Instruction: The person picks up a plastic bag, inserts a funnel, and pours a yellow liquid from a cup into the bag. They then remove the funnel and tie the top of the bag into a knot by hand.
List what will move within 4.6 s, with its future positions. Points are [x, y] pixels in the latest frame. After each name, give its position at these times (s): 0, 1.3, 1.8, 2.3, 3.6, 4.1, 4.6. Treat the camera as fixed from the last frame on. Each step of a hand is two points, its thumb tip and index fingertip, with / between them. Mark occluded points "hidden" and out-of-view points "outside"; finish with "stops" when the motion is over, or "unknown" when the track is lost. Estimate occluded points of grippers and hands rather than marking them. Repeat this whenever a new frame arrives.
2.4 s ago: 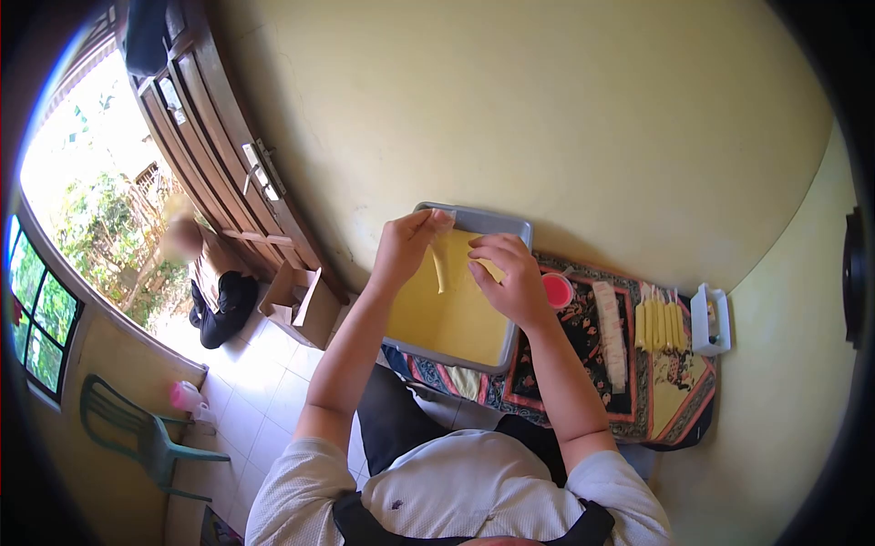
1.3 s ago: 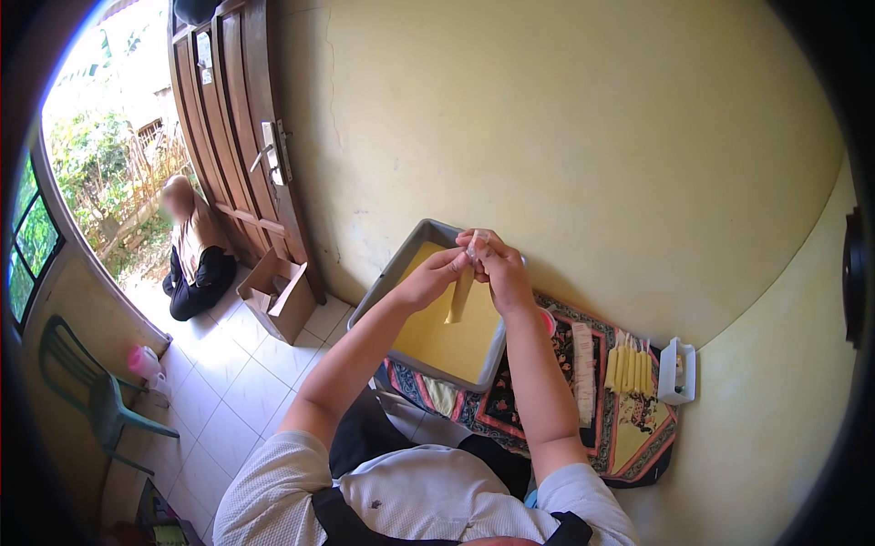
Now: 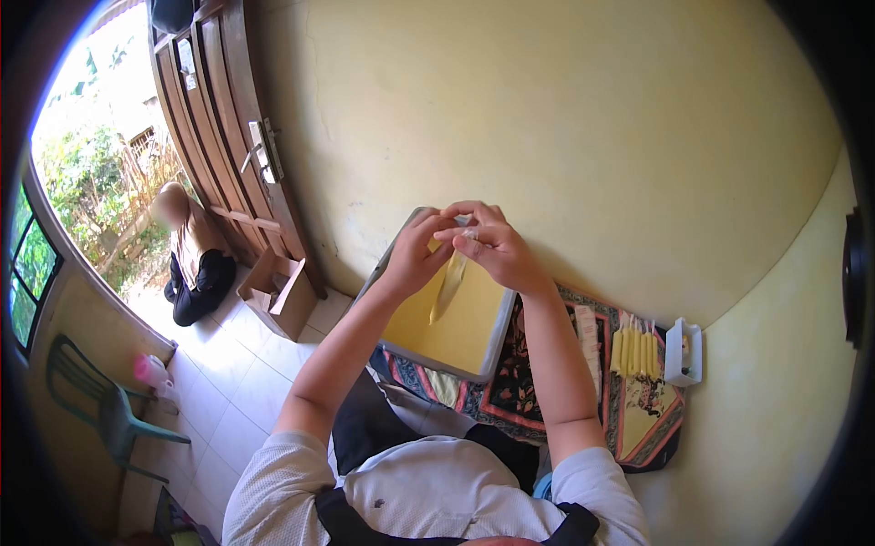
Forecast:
narrow plastic bag of yellow liquid: [448, 284] [459, 286] [464, 279] [470, 311] [455, 287] [452, 287] [457, 276]
left hand: [457, 244]/[455, 229] [460, 252]/[470, 252] [460, 257]/[467, 256] [469, 274]/[475, 275] [454, 260]/[452, 247] [455, 253]/[453, 244] [457, 251]/[462, 240]
right hand: [455, 240]/[443, 235] [473, 246]/[467, 246] [468, 248]/[463, 243] [469, 252]/[463, 247] [458, 254]/[454, 248] [467, 258]/[465, 254] [465, 249]/[464, 248]

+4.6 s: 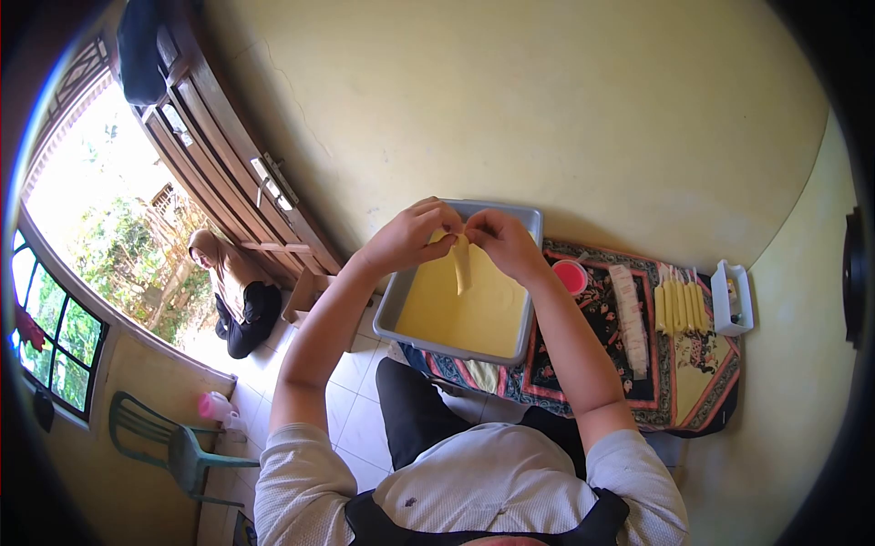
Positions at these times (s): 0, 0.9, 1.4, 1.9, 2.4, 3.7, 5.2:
narrow plastic bag of yellow liquid: [462, 263] [445, 299] [453, 281] [456, 273] [464, 277] [467, 277] [473, 284]
left hand: [455, 238]/[456, 227] [453, 255]/[450, 245] [455, 243]/[455, 239] [454, 239]/[446, 235] [457, 251]/[449, 246] [458, 253]/[457, 250] [465, 250]/[457, 244]
right hand: [467, 234]/[467, 233] [465, 269]/[454, 258] [465, 263]/[458, 252] [473, 251]/[467, 243] [471, 253]/[472, 243] [474, 255]/[477, 250] [470, 258]/[472, 260]

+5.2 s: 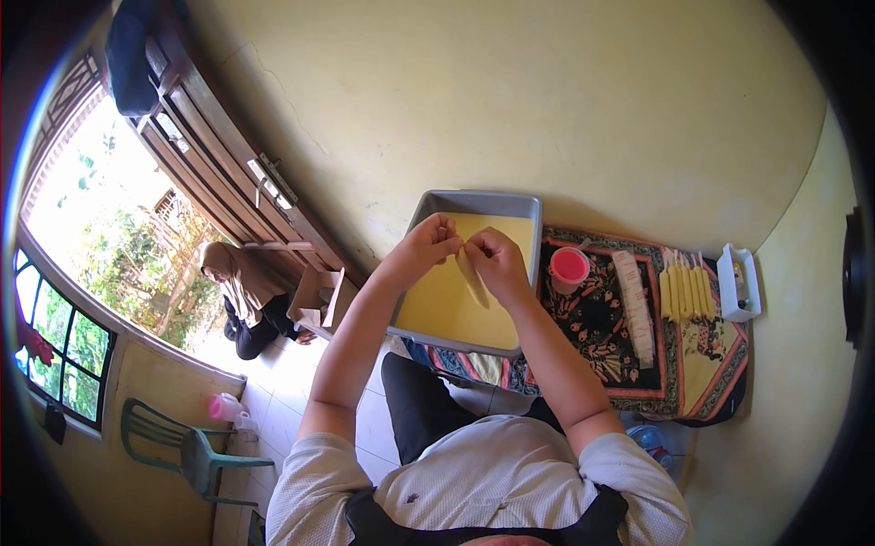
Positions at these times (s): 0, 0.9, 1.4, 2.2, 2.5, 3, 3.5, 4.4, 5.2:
narrow plastic bag of yellow liquid: [470, 276] [455, 275] [465, 284] [467, 267] [465, 268] [474, 279] [470, 289] [481, 291] [480, 292]
left hand: [461, 241]/[453, 236] [453, 252]/[454, 243] [452, 250]/[456, 243] [460, 242]/[457, 237] [460, 243]/[456, 234] [459, 259]/[458, 243] [465, 266]/[470, 249] [453, 265]/[458, 248] [460, 265]/[445, 242]
right hand: [466, 249]/[468, 251] [458, 250]/[462, 250] [460, 255]/[464, 251] [469, 249]/[473, 244] [467, 258]/[465, 248] [465, 260]/[468, 251] [470, 267]/[474, 259] stops

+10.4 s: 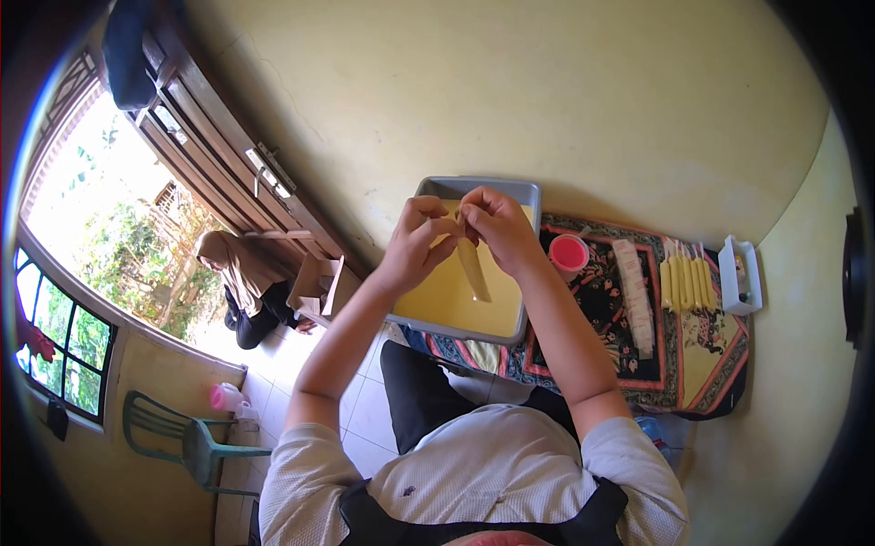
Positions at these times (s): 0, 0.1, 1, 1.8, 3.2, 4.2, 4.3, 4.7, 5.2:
narrow plastic bag of yellow liquid: [470, 265] [470, 256] [449, 257] [436, 273] [431, 280] [455, 273] [459, 268] [463, 262] [460, 269]
left hand: [452, 238]/[454, 225] [454, 235]/[451, 222] [458, 230]/[461, 247] [461, 238]/[453, 254] [455, 247]/[450, 259] [458, 246]/[465, 241] [452, 243]/[459, 240] [450, 235]/[459, 232] [459, 243]/[463, 245]
right hand: [459, 207]/[458, 211] [458, 205]/[457, 209] [484, 207]/[481, 191] [475, 230]/[476, 232] [470, 233]/[464, 233] [474, 230]/[473, 225] [473, 232]/[471, 226] [475, 233]/[475, 225] [472, 240]/[470, 235]

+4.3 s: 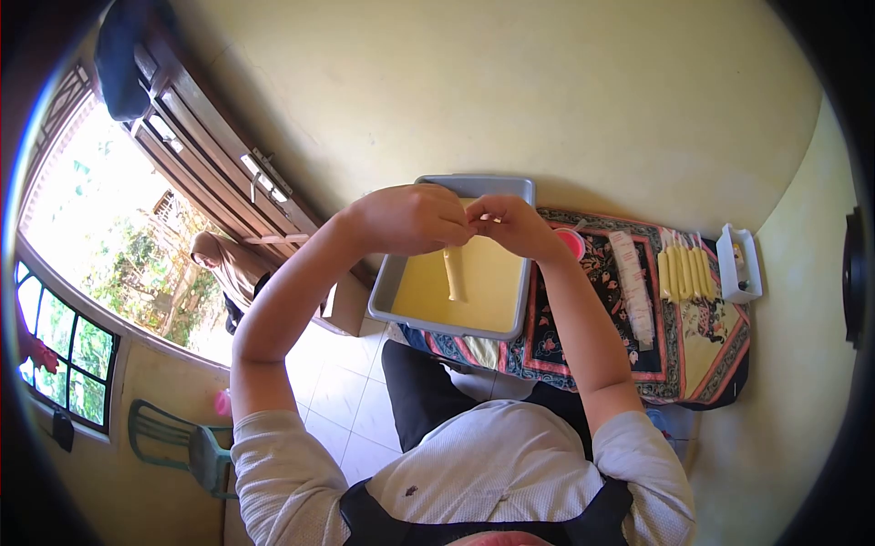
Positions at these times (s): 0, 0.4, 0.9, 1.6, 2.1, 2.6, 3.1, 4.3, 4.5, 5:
narrow plastic bag of yellow liquid: [453, 265] [457, 258] [454, 266] [468, 265] [449, 274] [469, 256] [454, 249] [445, 233] [438, 227] [448, 231]
left hand: [445, 240]/[451, 237] [443, 232]/[451, 229] [452, 240]/[455, 242] [451, 239]/[450, 233] [452, 236]/[451, 233] [455, 224]/[455, 219] [454, 223]/[445, 217] [446, 215]/[435, 206] [440, 214]/[433, 207] [448, 226]/[444, 214]
right hand: [466, 229]/[464, 223] [468, 230]/[467, 222] [466, 237]/[463, 232] [462, 234]/[461, 222] [463, 261]/[455, 253] [469, 239]/[462, 233] [455, 222]/[455, 219] [465, 214]/[471, 196] [458, 219]/[464, 197] [454, 225]/[455, 216]

